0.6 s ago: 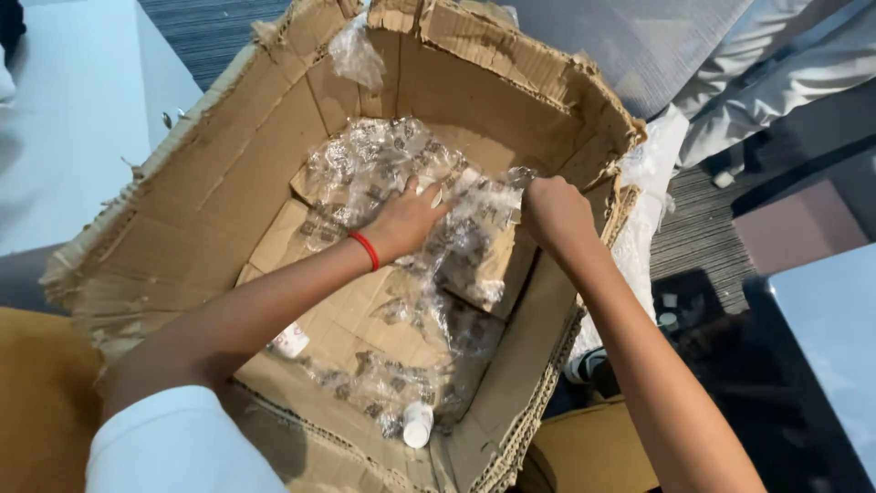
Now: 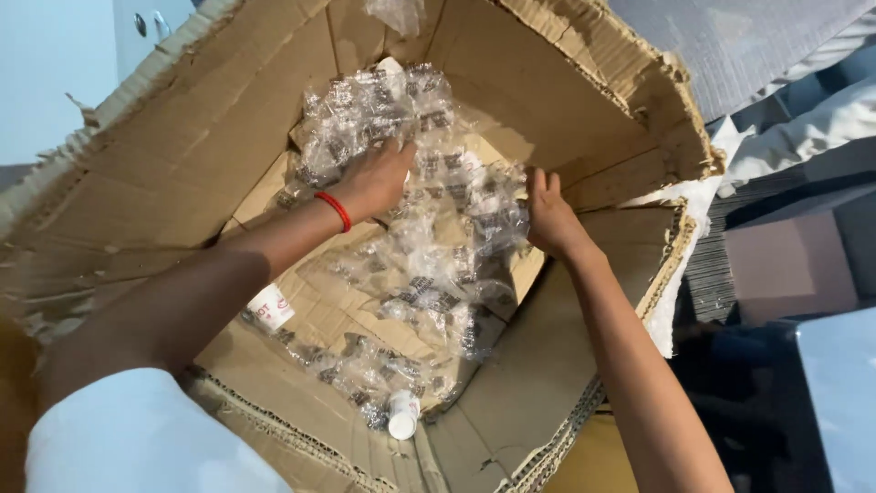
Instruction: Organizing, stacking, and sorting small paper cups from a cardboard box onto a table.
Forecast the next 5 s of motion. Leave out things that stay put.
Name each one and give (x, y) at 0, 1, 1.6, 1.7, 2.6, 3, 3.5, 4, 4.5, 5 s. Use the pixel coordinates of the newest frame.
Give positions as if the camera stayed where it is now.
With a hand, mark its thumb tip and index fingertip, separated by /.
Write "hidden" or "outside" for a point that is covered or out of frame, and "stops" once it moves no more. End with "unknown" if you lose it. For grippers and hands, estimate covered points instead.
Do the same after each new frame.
crumpled clear plastic wrappers: (418, 233) (393, 244) (387, 282) (399, 283) (370, 309) (384, 334) (371, 334) (370, 385) (424, 422) (424, 422)
small white paper cup: (469, 166) (458, 166) (422, 240) (461, 205) (424, 164) (464, 109) (413, 199) (409, 231) (402, 290) outside
small white paper cup: (390, 73) (390, 73) (390, 73) (390, 73) (390, 73) (417, 107) (396, 241) (489, 331) (637, 476) outside
small white paper cup: (402, 414) (402, 414) (402, 414) (402, 414) (402, 414) (402, 414) (440, 418) (489, 423) (555, 430) outside
left hand: (386, 178)/(405, 148) (434, 191)/(466, 176) (409, 245)/(409, 234) (453, 247)/(454, 223) (398, 197)/(411, 178) (441, 131)/(447, 126) (392, 216)/(396, 209) (356, 357)/(356, 345) (387, 362)/(396, 358) outside
right hand: (532, 215)/(532, 173) (468, 304)/(453, 280) (500, 246)/(506, 209) (489, 275)/(478, 227) (431, 393)/(413, 324) (448, 357)/(441, 273) (419, 425)/(442, 380) (449, 471)/(432, 406) outside/(655, 483) outside

